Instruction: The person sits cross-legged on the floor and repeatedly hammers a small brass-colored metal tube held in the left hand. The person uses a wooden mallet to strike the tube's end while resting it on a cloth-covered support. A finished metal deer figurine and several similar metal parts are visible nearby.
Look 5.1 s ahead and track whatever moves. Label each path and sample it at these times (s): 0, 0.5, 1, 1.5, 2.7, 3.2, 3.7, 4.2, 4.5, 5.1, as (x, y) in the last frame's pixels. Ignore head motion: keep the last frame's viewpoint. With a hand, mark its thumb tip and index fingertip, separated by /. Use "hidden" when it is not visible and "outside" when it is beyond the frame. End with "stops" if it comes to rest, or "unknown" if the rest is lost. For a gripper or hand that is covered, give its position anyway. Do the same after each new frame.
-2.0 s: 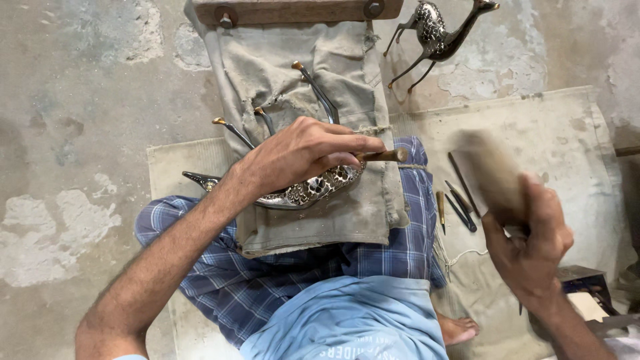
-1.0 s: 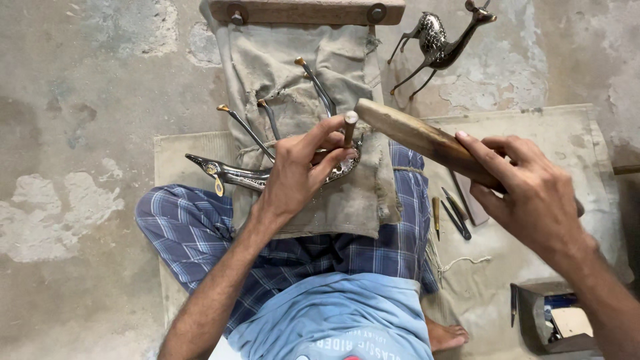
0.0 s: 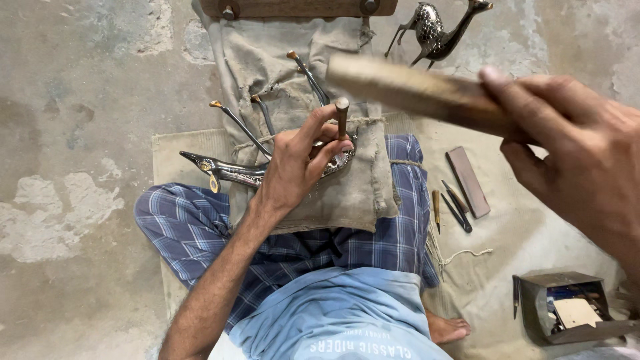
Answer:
wooden mallet stick: (478, 108) (483, 98) (486, 100) (475, 118) (474, 74) (461, 55) (473, 82) (445, 67) (442, 63) (415, 42)
small brass-colored punch: (342, 120) (344, 121) (348, 122) (350, 127) (338, 112) (334, 115) (340, 118) (314, 119) stops
left hand: (348, 143)/(341, 103) (346, 146)/(342, 107) (348, 147)/(347, 107) (350, 147)/(349, 108) (350, 138)/(335, 102) (348, 139)/(333, 103) (348, 141)/(338, 106) (332, 137)/(307, 109) stops
right hand: (504, 139)/(492, 76) (506, 140)/(501, 69) (504, 142)/(490, 84) (505, 139)/(489, 85) (509, 103)/(479, 39) (510, 76)/(469, 9) (506, 95)/(462, 39) (488, 99)/(457, 25) (459, 90)/(412, 38) (445, 73)/(396, 15)

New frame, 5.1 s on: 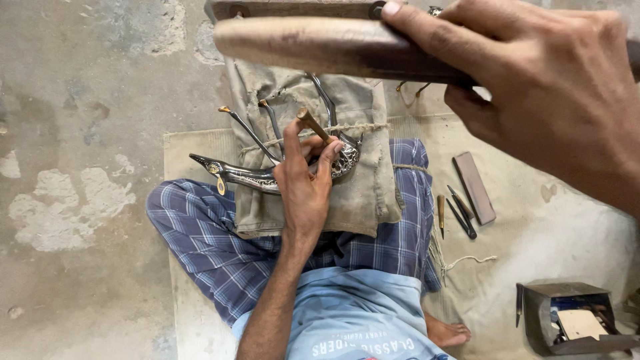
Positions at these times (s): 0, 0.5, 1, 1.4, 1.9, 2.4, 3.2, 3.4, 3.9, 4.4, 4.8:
wooden mallet stick: (420, 55) (428, 67) (425, 69) (434, 77) (432, 74) (435, 80) (423, 67) (442, 64) (466, 78) (500, 144) (465, 137)
small brass-colored punch: (316, 127) (317, 128) (319, 128) (320, 127) (323, 129) (326, 128) (313, 128) (312, 130) (318, 134) (372, 122) (379, 135)
patterned metal deer figurine: (299, 176) (299, 176) (299, 176) (299, 176) (299, 176) (299, 176) (299, 176) (299, 176) (299, 176) (318, 187) (320, 187)
left hand: (335, 143)/(312, 118) (335, 143)/(312, 119) (336, 146)/(313, 116) (337, 145)/(313, 114) (338, 146)/(316, 113) (339, 147)/(316, 114) (333, 146)/(309, 120) (333, 144)/(311, 123) (332, 142)/(315, 116) (361, 151)/(371, 115) (362, 160)/(380, 128)
right hand: (449, 86)/(402, 29) (458, 93)/(406, 41) (450, 96)/(402, 54) (457, 95)/(406, 49) (465, 100)/(419, 44) (464, 103)/(422, 62) (454, 94)/(407, 39) (445, 77)/(385, 52) (461, 90)/(420, 51) (395, 191)/(405, 179) (450, 177)/(465, 146)

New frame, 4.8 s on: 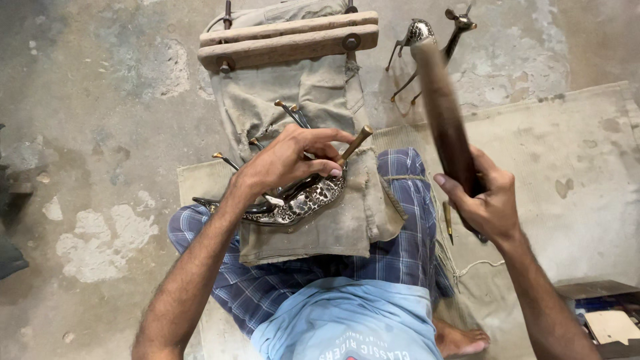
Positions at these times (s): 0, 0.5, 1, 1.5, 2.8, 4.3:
wooden mallet stick: (450, 135) (448, 150) (439, 164) (438, 152) (446, 139) (424, 119)
small brass-colored punch: (354, 146) (351, 149) (351, 152) (346, 140) (346, 140) (310, 133)
left hand: (339, 172)/(354, 139) (337, 172)/(355, 141) (337, 174)/(355, 151) (337, 168)/(345, 135) (336, 166)/(346, 135) (323, 158)/(306, 127)
right hand: (438, 178)/(452, 144) (456, 170)/(462, 125) (449, 186)/(445, 145) (444, 176)/(437, 131) (453, 172)/(450, 125) (442, 140)/(418, 101)

